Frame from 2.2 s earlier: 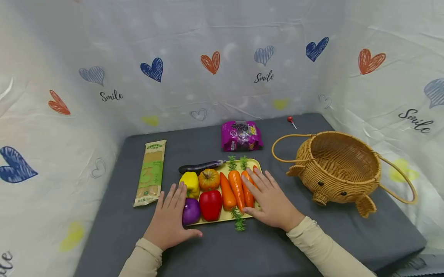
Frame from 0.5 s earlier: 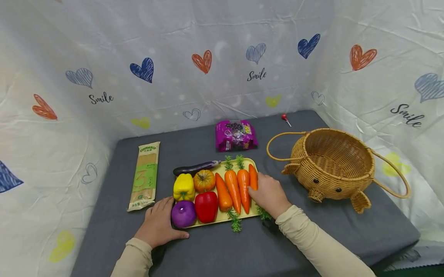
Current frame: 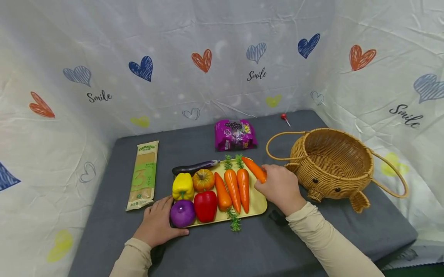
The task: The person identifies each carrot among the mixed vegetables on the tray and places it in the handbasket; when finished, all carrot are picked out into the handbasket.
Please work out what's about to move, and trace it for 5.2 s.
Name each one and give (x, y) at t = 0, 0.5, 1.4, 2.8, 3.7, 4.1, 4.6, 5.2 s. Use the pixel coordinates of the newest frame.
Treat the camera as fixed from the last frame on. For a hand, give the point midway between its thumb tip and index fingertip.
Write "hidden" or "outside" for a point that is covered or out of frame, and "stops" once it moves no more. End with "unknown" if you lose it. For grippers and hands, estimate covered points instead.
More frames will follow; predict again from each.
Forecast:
orange toy carrot: (259, 173) (273, 154) (306, 145) (326, 168) (331, 170) stops
orange toy carrot: (243, 189) (243, 189) (243, 189) (243, 189) (243, 189) (244, 188) (250, 179) (276, 155)
right hand: (259, 177) (276, 158) (310, 151) (328, 163) (247, 176) (242, 180) (250, 177) (274, 155)

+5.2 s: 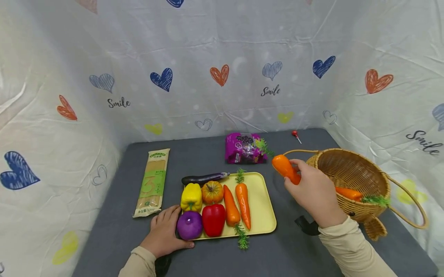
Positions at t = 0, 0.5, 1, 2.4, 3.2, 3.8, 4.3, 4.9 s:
orange toy carrot: (289, 172) (322, 165) (341, 165) hidden (322, 173) stops
orange toy carrot: (243, 204) (243, 204) (243, 204) (243, 204) (243, 204) (245, 198) (253, 188) (273, 176)
right hand: (287, 172) (320, 164) (341, 166) (314, 165) (243, 192) (245, 198) (252, 189) (272, 176)

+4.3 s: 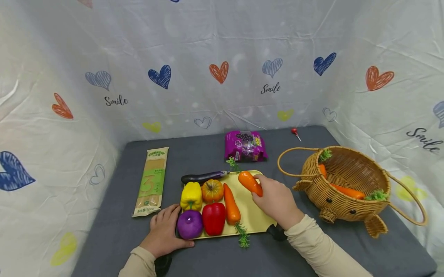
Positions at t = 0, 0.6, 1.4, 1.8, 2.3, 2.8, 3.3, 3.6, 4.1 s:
orange toy carrot: (253, 186) (274, 174) (328, 158) (338, 162) (333, 179) stops
right hand: (252, 187) (273, 175) (327, 159) (340, 167) (338, 171) (303, 167) (266, 184) (246, 197) (228, 210)

